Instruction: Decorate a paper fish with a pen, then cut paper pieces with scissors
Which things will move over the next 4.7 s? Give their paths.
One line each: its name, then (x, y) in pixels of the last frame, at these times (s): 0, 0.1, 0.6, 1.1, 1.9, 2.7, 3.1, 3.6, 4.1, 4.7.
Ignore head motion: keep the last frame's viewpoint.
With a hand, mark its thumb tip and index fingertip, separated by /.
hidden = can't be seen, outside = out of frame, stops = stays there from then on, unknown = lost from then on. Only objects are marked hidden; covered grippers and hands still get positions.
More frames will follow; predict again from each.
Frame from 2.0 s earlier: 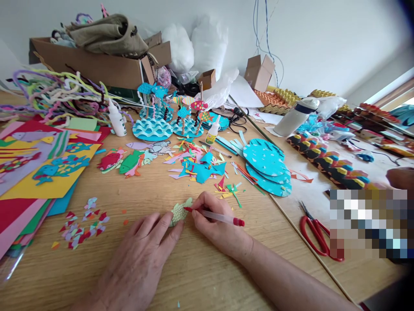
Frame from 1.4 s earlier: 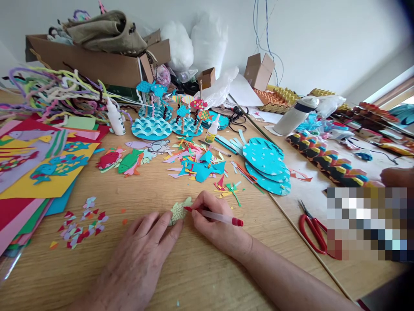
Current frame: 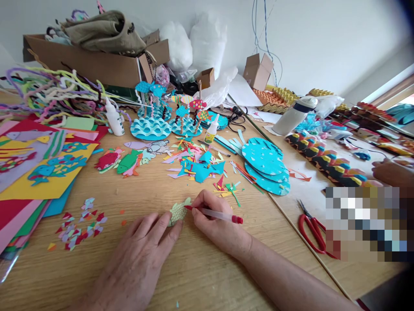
red pen with translucent barrel: (214, 213) (214, 213) (215, 214) (215, 215) (215, 212) (215, 214) (216, 212) (215, 213) (216, 213) (219, 206)
right hand: (196, 211)/(194, 212) (196, 210)/(194, 211) (196, 212)/(195, 212) (198, 212)/(196, 213) (198, 210)/(196, 211) (197, 211)/(196, 213) (198, 211)/(197, 212) (197, 211)/(196, 213) (198, 211)/(198, 212) (199, 198)/(194, 198)

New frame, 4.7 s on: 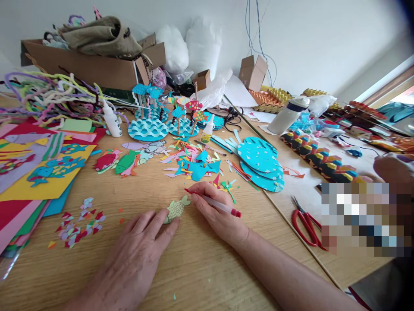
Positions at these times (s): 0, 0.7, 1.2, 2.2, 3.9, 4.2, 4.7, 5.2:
red pen with translucent barrel: (213, 202) (202, 205) (197, 202) (211, 208) (207, 211) (209, 212) (204, 221) (205, 225)
pale green patterned paper fish: (176, 208) (176, 208) (173, 210) (171, 208) outside outside outside outside
left hand: (150, 234)/(177, 220) (147, 229)/(169, 212) (163, 222)/(168, 215) (159, 210)/(155, 213) outside (38, 178)/(42, 175) (125, 165)/(126, 159) (133, 164)/(133, 157)
right hand: (194, 195)/(190, 195) (193, 207)/(183, 196) (193, 206)/(183, 196) (195, 203)/(191, 197) (194, 206)/(188, 206) (195, 204)/(187, 205) (191, 209)/(180, 212) (192, 211)/(180, 217)

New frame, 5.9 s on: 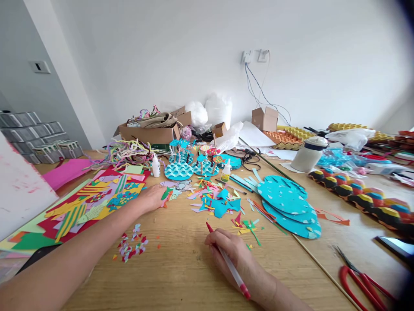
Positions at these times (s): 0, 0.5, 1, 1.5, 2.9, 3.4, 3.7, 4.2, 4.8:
red pen with translucent barrel: (228, 260) (227, 260) (233, 248) (232, 243) (240, 241) (238, 243) (236, 240) (231, 245) (232, 238)
wide green paper fish: hidden hidden (169, 198) (195, 238) (199, 237) (200, 242) (197, 241) (196, 244) (180, 255)
right hand: (215, 245)/(206, 249) (214, 246)/(205, 249) (215, 238)/(212, 239) (210, 243)/(211, 231) (214, 233)/(217, 226) (214, 237)/(215, 229) (215, 235)/(214, 227) (214, 243)/(211, 231) (220, 232)/(214, 224)

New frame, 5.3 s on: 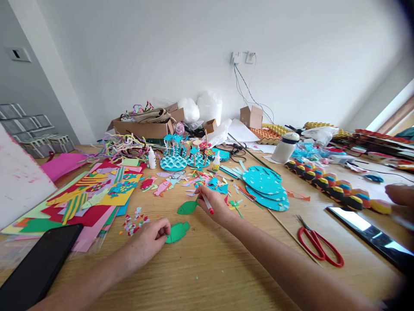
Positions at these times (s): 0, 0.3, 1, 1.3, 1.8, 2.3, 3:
red pen with translucent barrel: (206, 200) (197, 196) (211, 199) (226, 220) (247, 241) (246, 204) (250, 200)
left hand: (165, 238)/(166, 239) (165, 240)/(170, 242) (165, 243)/(168, 239) (164, 239)/(168, 236) (165, 241)/(166, 245) (164, 240)/(166, 245) (165, 247)/(180, 242)
right hand: (200, 201)/(194, 197) (194, 197)/(188, 193) (207, 198)/(199, 191) (218, 207)/(209, 206) (237, 226)/(222, 217) (250, 212)/(240, 200) (252, 204)/(246, 199)

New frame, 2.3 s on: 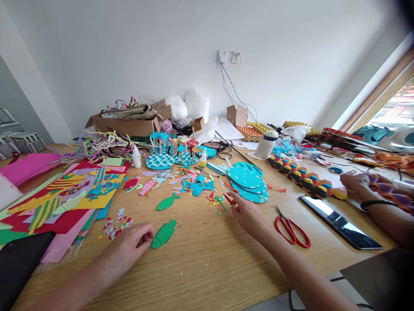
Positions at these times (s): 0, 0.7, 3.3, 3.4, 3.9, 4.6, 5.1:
red pen with translucent barrel: (229, 199) (233, 195) (238, 204) stops
left hand: (149, 241)/(151, 246) (150, 247)/(166, 241) (133, 221)/(141, 226) (138, 226)/(144, 232) (154, 241)/(167, 248) (150, 244)/(165, 238) (151, 244)/(164, 241)

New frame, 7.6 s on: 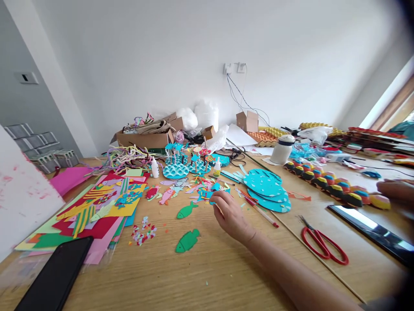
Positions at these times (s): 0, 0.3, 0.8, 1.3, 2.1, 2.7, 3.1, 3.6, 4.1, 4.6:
blue paper scrap: (226, 194) (226, 194) (226, 194) (226, 194) (225, 194) (193, 244) (193, 245) (197, 257) (217, 243) (231, 232)
right hand: (217, 206)/(209, 205) (227, 202)/(220, 198) (246, 191)/(241, 187) (231, 193)/(231, 189) (225, 189)/(225, 185) (209, 253)/(214, 259) (210, 252)/(213, 258) (220, 253)/(219, 263) (222, 197)/(221, 196) (214, 191)/(213, 187)

